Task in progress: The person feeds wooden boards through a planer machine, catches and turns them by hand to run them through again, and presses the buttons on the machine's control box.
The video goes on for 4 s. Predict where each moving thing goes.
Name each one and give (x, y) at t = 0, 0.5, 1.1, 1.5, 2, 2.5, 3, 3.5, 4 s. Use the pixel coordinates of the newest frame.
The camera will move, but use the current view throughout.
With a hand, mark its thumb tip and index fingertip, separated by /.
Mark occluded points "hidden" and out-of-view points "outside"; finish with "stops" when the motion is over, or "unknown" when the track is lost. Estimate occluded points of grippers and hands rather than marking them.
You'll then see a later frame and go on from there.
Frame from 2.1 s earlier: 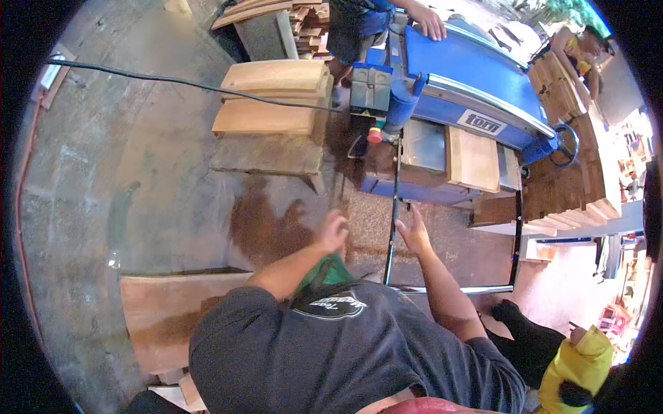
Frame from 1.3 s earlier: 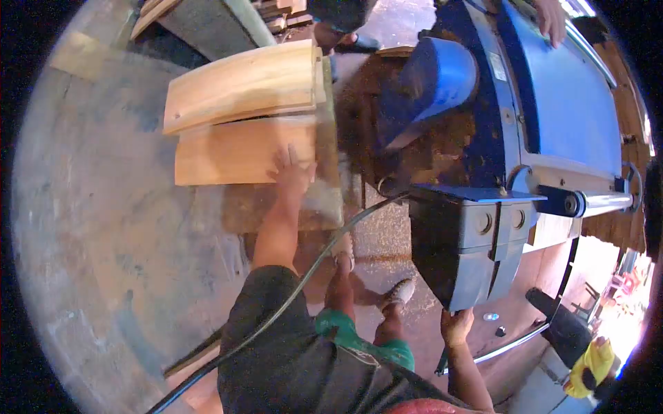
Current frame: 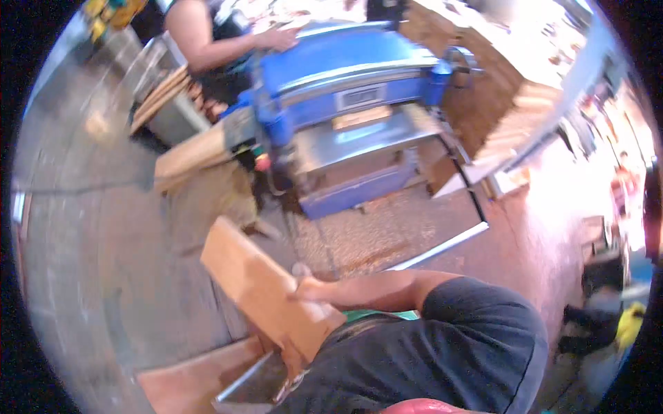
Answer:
light wooden board: (267, 290) (264, 301) (413, 218) (420, 190) (429, 181) (430, 184) (446, 177) (440, 180) (400, 162)
left hand: (283, 322)/(300, 316) (272, 321)/(274, 308) (379, 214)/(373, 219) (386, 232)/(382, 242) (411, 207)/(422, 206) (425, 242)/(416, 240) (449, 283)/(436, 273) (402, 213)/(393, 217) (397, 214)/(379, 228)
right hand: (284, 299)/(296, 289) (361, 318)/(363, 292) (435, 236)/(436, 236) (443, 211)/(438, 209) (444, 284)/(425, 245) (444, 285)/(427, 246) (447, 281)/(432, 244) (479, 225)/(457, 226) (429, 189)/(421, 199)

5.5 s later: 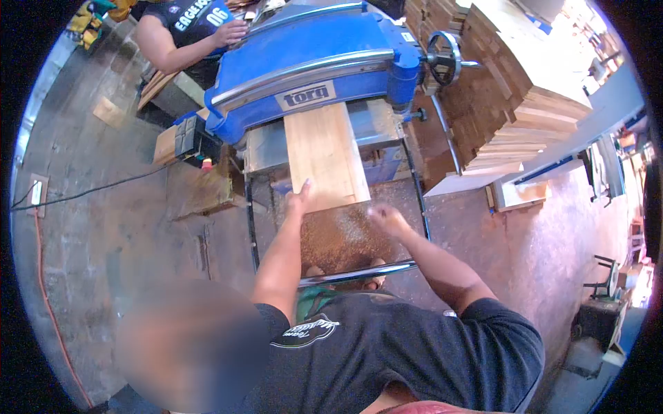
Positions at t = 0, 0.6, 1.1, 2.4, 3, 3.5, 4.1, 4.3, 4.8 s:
light wooden board: (322, 143) (320, 136) (318, 130) (318, 130) hidden hidden hidden hidden hidden
light wooden board with knots: (165, 145) (165, 145) (165, 145) (165, 145) (161, 144) (168, 154) (148, 238) (139, 252) (132, 256)
left hand: (310, 181)/(296, 196) (312, 186)/(300, 203) (315, 265)/(309, 269) (198, 257)/(200, 260) (155, 161)/(155, 162) (154, 168)/(156, 169) (136, 260)/(139, 256) (135, 271)/(138, 269) (135, 274)/(141, 265)
right hand: (367, 213)/(372, 215) (381, 272)/(392, 265) (381, 273)/(388, 264) (161, 221)/(160, 204) (192, 138)/(202, 133) (207, 144)/(219, 149) (193, 207)/(204, 215) (178, 222)/(188, 228) (171, 253)/(182, 240)

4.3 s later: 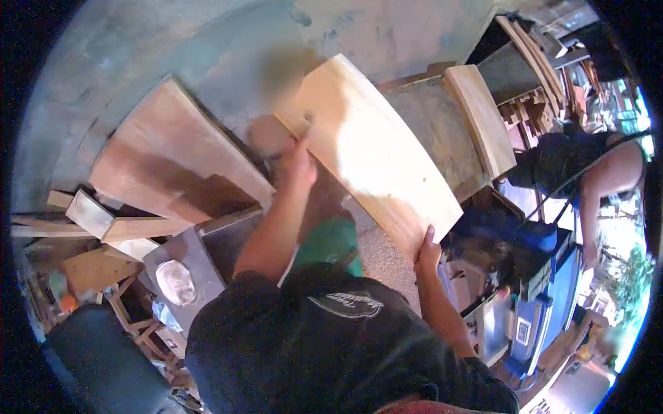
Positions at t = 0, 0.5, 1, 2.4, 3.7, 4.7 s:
light wooden board with knots: (371, 157) (405, 223) (421, 401) (459, 372) (475, 356) (499, 339)
left hand: (310, 130)/(306, 122) (328, 176)/(345, 169) (434, 350)/(443, 348) (432, 365)/(419, 358) (455, 374)/(471, 364) (369, 240)/(372, 232)
right hand: (431, 227)/(421, 235) (431, 315)/(436, 297) outside (418, 403)/(431, 398) (442, 372)/(442, 364) (434, 263)/(424, 260)

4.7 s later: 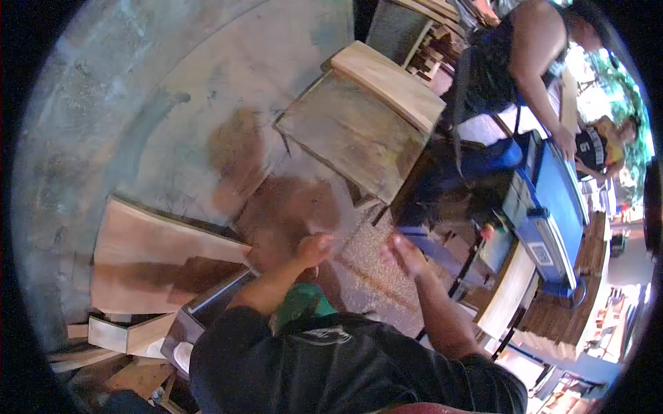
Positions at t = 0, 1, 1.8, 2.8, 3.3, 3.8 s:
light wooden board: (392, 83) (387, 75) (350, 121) (322, 249) (474, 381) (493, 377)
left hand: (330, 249)/(331, 240) (335, 59)/(328, 63) (301, 117)/(292, 118) (242, 227)/(262, 211) (473, 317)/(480, 323) (489, 341)/(489, 344)
right hand: (397, 239)/(388, 242) (428, 117)/(428, 121) (409, 184)/(411, 185) (405, 316)/(418, 298) (473, 410)/(480, 408) (453, 409)/(461, 402)

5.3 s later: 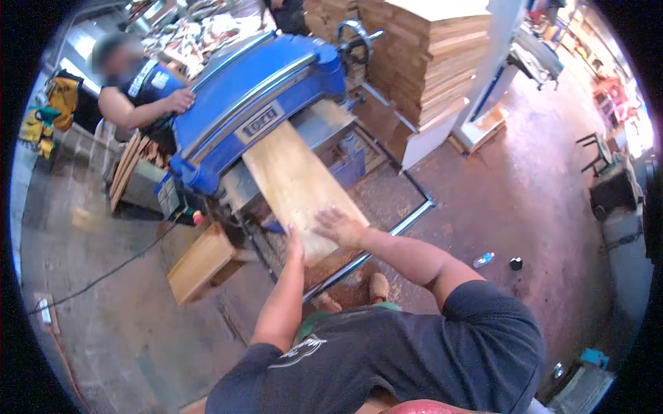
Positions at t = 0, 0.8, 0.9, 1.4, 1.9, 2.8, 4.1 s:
light wooden board: (297, 186) (293, 180) (291, 178) (277, 179) (262, 168) stops
light wooden board: (200, 261) (200, 261) (200, 261) (200, 261) (200, 261) (198, 307) (315, 269)
left hand: (289, 224)/(295, 227) (281, 206)/(287, 221) (281, 205)/(287, 219) (264, 282)/(262, 281) (229, 266)/(236, 266) (208, 325)/(211, 322) (210, 189)/(218, 198)
right hand: (336, 239)/(315, 227) (324, 231)/(300, 212) (321, 226)/(300, 209) (316, 219)/(290, 199) (249, 261)/(241, 240) (236, 278)/(222, 258) (318, 229)/(314, 225)

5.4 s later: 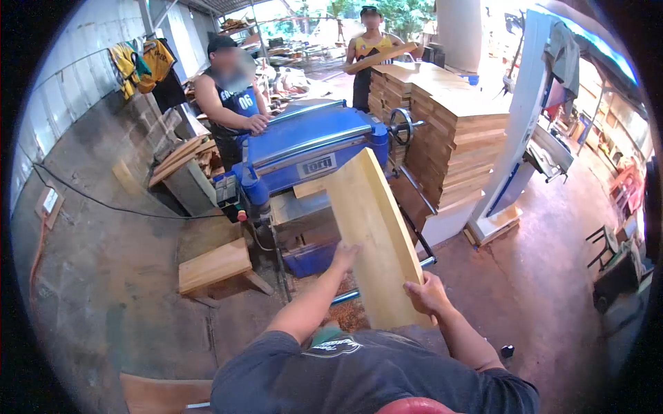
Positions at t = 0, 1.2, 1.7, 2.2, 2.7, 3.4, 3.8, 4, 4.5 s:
light wooden board: (378, 243) (334, 226) (338, 213) (337, 208) (332, 207) (316, 203) (310, 199) (312, 198) (316, 195)
light wooden board: (214, 266) (214, 266) (214, 266) (214, 266) (214, 266) (214, 266) (217, 267) (215, 263) (205, 290)
left hand: (359, 243)/(355, 240) (335, 253)/(338, 257) (337, 249)/(340, 257) (332, 237)/(333, 248) (324, 236)/(320, 249) (252, 292)/(250, 299) (244, 277)/(243, 278) (229, 271)/(238, 273) (205, 305)/(209, 310)
right hand: (408, 285)/(411, 281) (366, 276)/(353, 263) (356, 249)/(346, 240) (353, 240)/(343, 232) (351, 245)/(336, 226) (346, 235)/(332, 216) (335, 223)/(326, 211) (336, 219)/(327, 207) (325, 264)/(323, 243)

